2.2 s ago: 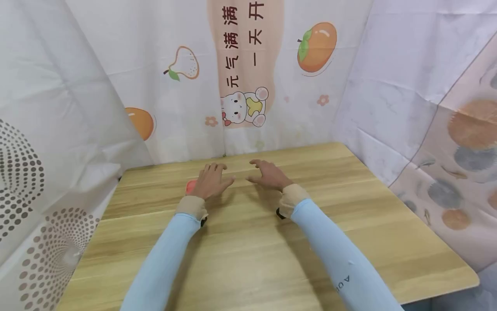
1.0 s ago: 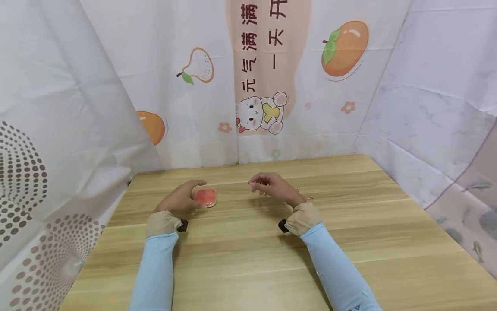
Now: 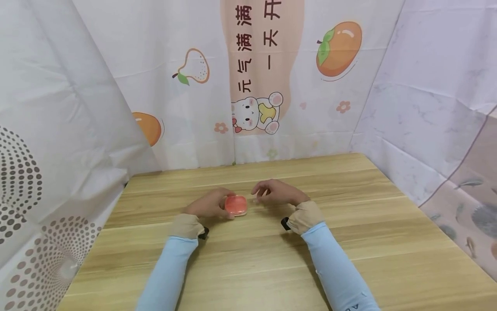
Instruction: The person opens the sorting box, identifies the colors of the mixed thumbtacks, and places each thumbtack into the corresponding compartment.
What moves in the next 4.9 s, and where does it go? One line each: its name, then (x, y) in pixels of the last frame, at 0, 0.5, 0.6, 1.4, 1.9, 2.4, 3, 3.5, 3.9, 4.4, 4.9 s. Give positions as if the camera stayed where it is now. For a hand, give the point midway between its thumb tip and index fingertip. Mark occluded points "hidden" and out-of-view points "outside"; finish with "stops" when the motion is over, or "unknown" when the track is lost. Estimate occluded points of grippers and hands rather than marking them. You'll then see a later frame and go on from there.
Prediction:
orange sorting box with clear lid: (235, 206) (251, 210) (251, 210) stops
left hand: (238, 208) (255, 215) (255, 215) (254, 217) stops
right hand: (259, 199) (265, 209) (265, 212) (261, 214) (260, 214) (261, 213) (262, 216) (262, 213) (262, 211) (262, 209) (261, 206)

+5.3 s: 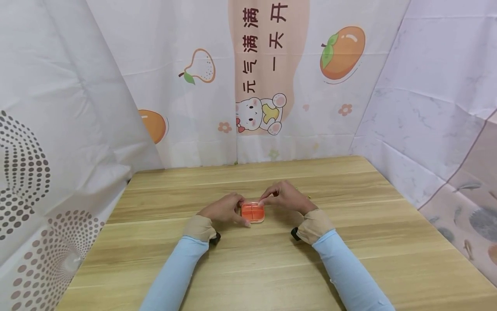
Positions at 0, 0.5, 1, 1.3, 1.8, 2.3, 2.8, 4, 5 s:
right hand: (264, 204) (264, 200) (265, 197) (265, 195) (267, 194) (265, 192) (266, 192) (307, 194) (310, 195)

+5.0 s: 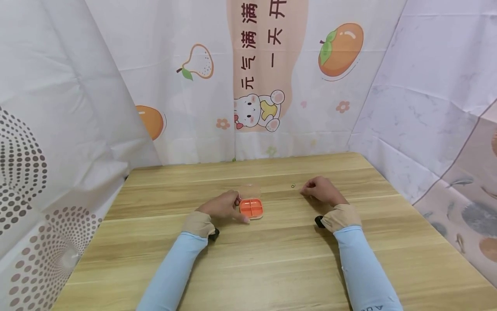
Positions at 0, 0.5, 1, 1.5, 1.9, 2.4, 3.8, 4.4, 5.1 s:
pink thumbtack: (302, 192) (309, 171) (304, 177) (296, 183) (292, 185) (289, 187) (279, 191) (276, 192) (274, 193)
right hand: (308, 191) (316, 172) (311, 178) (302, 183) (297, 186) (295, 187) (284, 192) (281, 193) (278, 194)

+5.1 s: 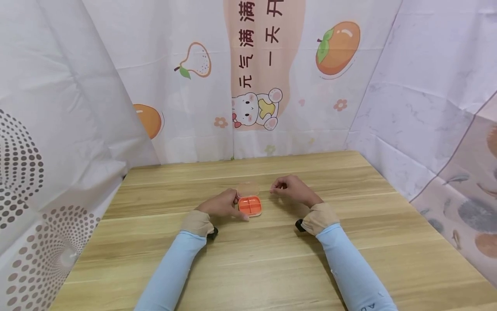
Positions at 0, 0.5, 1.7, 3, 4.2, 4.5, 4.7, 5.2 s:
pink thumbtack: (272, 192) (269, 192) (258, 195) (247, 201) hidden hidden hidden hidden
right hand: (276, 192) (273, 193) (261, 198) (251, 202) (257, 202) (261, 200) (263, 199) (270, 195)

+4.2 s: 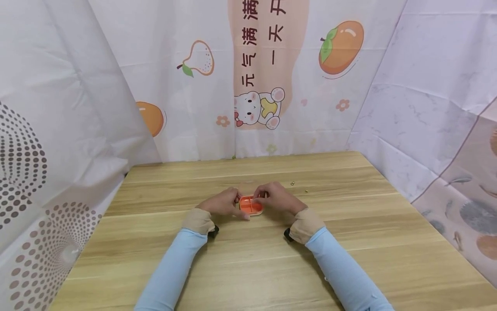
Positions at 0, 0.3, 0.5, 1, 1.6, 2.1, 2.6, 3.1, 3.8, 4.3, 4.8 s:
right hand: (259, 201) (262, 199) (264, 198) (271, 195) (277, 192) (285, 189) (293, 187) (300, 186) (309, 187) (312, 188) (312, 192)

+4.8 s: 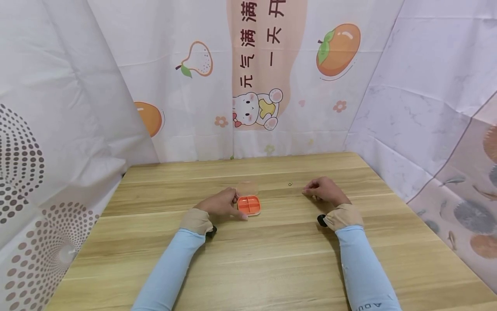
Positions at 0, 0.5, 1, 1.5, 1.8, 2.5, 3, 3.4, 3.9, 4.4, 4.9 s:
yellow thumbtack: (304, 192) (304, 192) (304, 192) (304, 192) (305, 191) (310, 174) (307, 177) (306, 181) (302, 183) (295, 185) (289, 185)
right hand: (309, 192) (311, 190) (311, 190) (312, 192) (313, 192) (315, 177) (313, 178) (313, 183) (309, 184) (301, 184) (295, 185)

